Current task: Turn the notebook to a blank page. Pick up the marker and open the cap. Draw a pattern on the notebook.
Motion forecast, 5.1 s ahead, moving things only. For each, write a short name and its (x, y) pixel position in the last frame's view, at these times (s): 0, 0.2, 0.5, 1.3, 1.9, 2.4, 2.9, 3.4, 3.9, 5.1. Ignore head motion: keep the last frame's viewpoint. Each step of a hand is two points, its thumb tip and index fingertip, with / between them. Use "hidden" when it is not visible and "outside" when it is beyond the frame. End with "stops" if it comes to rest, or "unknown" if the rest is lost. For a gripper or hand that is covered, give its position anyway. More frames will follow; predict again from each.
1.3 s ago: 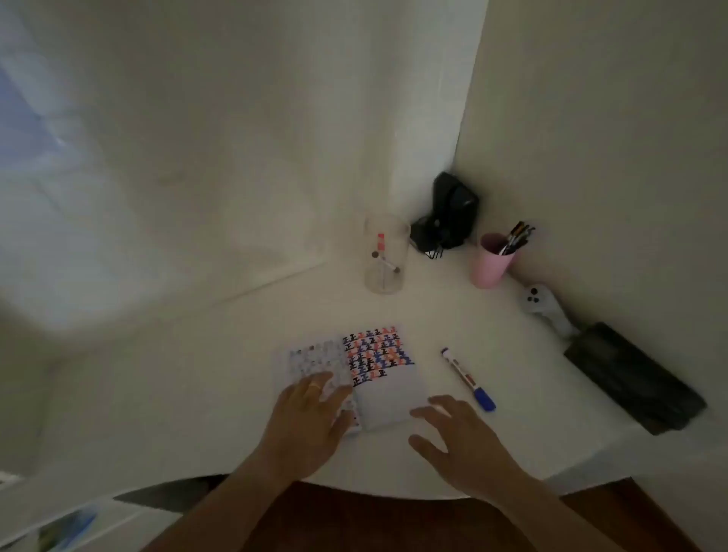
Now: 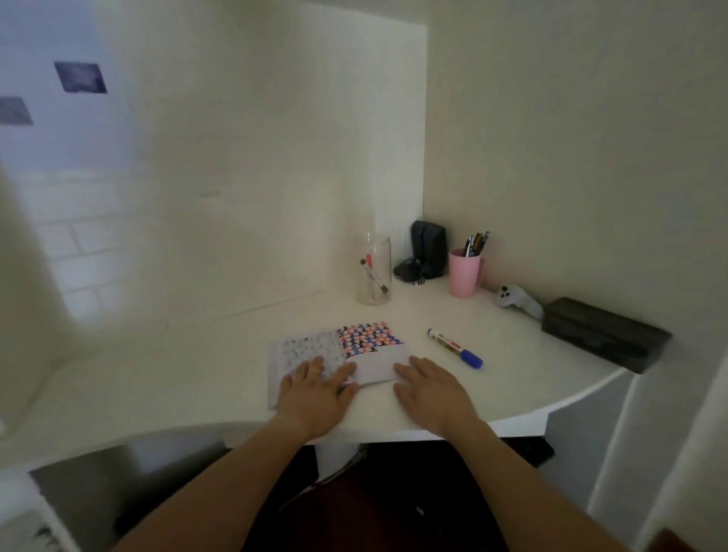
white marker with blue end: (453, 346) (453, 346) (434, 336) (387, 305) (385, 300) (408, 292) (415, 298) (412, 324) (408, 327) (414, 325)
blue marker cap: (471, 359) (471, 359) (438, 346) (364, 319) (366, 316) (352, 315) (355, 331) (360, 340) stops
left hand: (355, 387)/(352, 364) (355, 380)/(351, 363) (358, 342)/(353, 332) (367, 322)/(364, 313) (360, 303)/(357, 327) (353, 301)/(348, 324) (360, 331)/(359, 326) (363, 340)/(360, 333) stops
right hand: (397, 383)/(396, 362) (405, 378)/(402, 360) (446, 347)/(430, 325) (378, 305)/(377, 302) (373, 298)/(368, 311) (395, 288)/(388, 297) (389, 299)/(389, 298) (386, 331)/(386, 333) stops

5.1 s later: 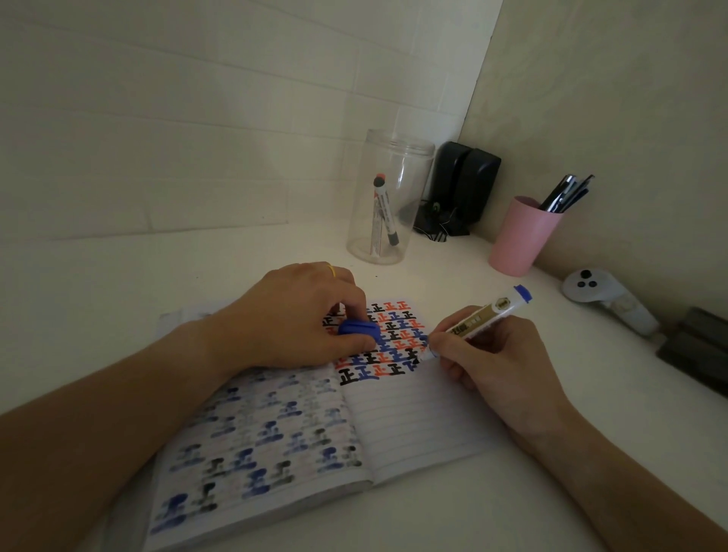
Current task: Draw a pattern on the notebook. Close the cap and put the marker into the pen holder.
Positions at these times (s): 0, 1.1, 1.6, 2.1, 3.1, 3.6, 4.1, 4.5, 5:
white marker with blue end: (478, 322) (492, 313) (465, 279) (448, 280) (427, 271) (423, 276) (427, 288) (404, 309) (436, 77)
blue marker cap: (359, 330) (358, 330) (360, 330) (355, 286) (361, 263) (360, 267) (369, 279) (380, 257) (478, 29)
left hand: (381, 343)/(371, 323) (379, 341)/(370, 323) (379, 337)/(374, 319) (367, 294)/(363, 277) (362, 270)/(366, 256) (361, 274)/(367, 260) (371, 291)/(378, 271) (368, 256)/(365, 206) (340, 263)/(338, 241)
right hand: (431, 337)/(429, 341) (441, 328)/(443, 335) (432, 275)/(424, 272) (431, 274)/(425, 274) (428, 285)/(420, 262) (423, 286)/(415, 264) (429, 288)/(412, 285) (402, 305)/(399, 276) (447, 65)/(499, 5)

